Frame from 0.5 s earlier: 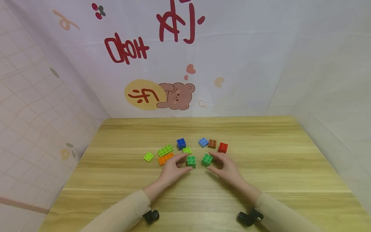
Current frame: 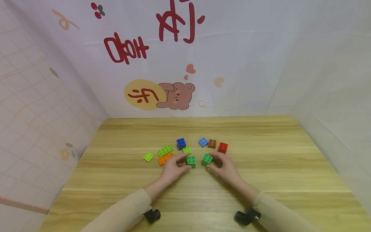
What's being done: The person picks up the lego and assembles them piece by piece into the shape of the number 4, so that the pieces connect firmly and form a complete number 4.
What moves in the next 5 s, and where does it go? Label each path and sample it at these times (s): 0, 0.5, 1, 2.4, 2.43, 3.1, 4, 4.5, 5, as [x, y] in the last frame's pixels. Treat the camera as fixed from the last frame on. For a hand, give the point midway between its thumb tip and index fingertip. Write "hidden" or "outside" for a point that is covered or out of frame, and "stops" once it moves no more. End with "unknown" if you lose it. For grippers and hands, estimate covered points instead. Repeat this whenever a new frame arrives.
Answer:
green square brick: [191, 162] [188, 160] [186, 156] [197, 162] stops
green square brick: [207, 160] [204, 162] [200, 164] [197, 170] stops
left hand: [191, 161] [188, 159] [185, 155] [197, 162] stops
right hand: [209, 161] [206, 163] [202, 165] [199, 168] stops

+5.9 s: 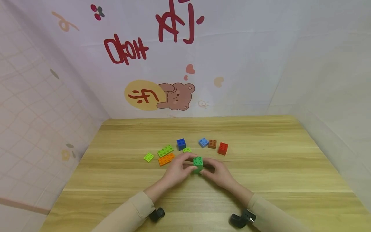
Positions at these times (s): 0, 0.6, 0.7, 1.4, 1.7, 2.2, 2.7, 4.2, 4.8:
long orange lego plate: [166, 159] [166, 159] [166, 159] [166, 159] [166, 159] [167, 159] [167, 159] [175, 164] [182, 156]
left hand: [199, 163] [196, 161] [194, 161] [172, 155] [169, 157] [168, 159] [169, 160] [177, 165] [184, 156]

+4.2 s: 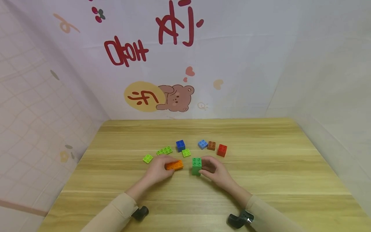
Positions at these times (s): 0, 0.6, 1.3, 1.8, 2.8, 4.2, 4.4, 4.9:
long orange lego plate: [174, 166] [181, 157] [190, 159] [193, 161] stops
left hand: [176, 166] [183, 158] [192, 161] [195, 163] stops

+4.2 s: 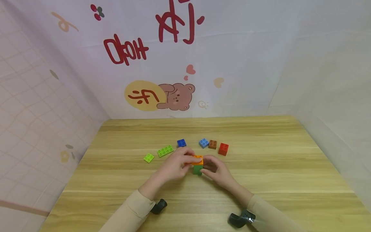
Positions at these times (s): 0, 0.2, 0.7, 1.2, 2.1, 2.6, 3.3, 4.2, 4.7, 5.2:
left hand: [198, 164] [198, 164] [197, 164] [198, 164] [197, 163] [182, 155] [168, 148] stops

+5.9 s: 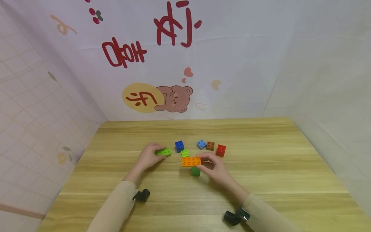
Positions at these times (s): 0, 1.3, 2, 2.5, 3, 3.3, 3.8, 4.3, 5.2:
long lime lego plate: [163, 153] [178, 158] [183, 160] stops
left hand: [166, 152] [181, 159] [186, 162] stops

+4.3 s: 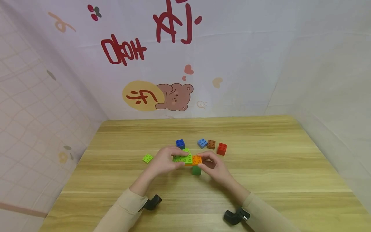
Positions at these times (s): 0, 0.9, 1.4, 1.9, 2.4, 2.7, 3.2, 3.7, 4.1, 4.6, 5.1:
left hand: [188, 161] [187, 161] [187, 160] [177, 157] [159, 151] [151, 149] [148, 154] [148, 159] [148, 160] stops

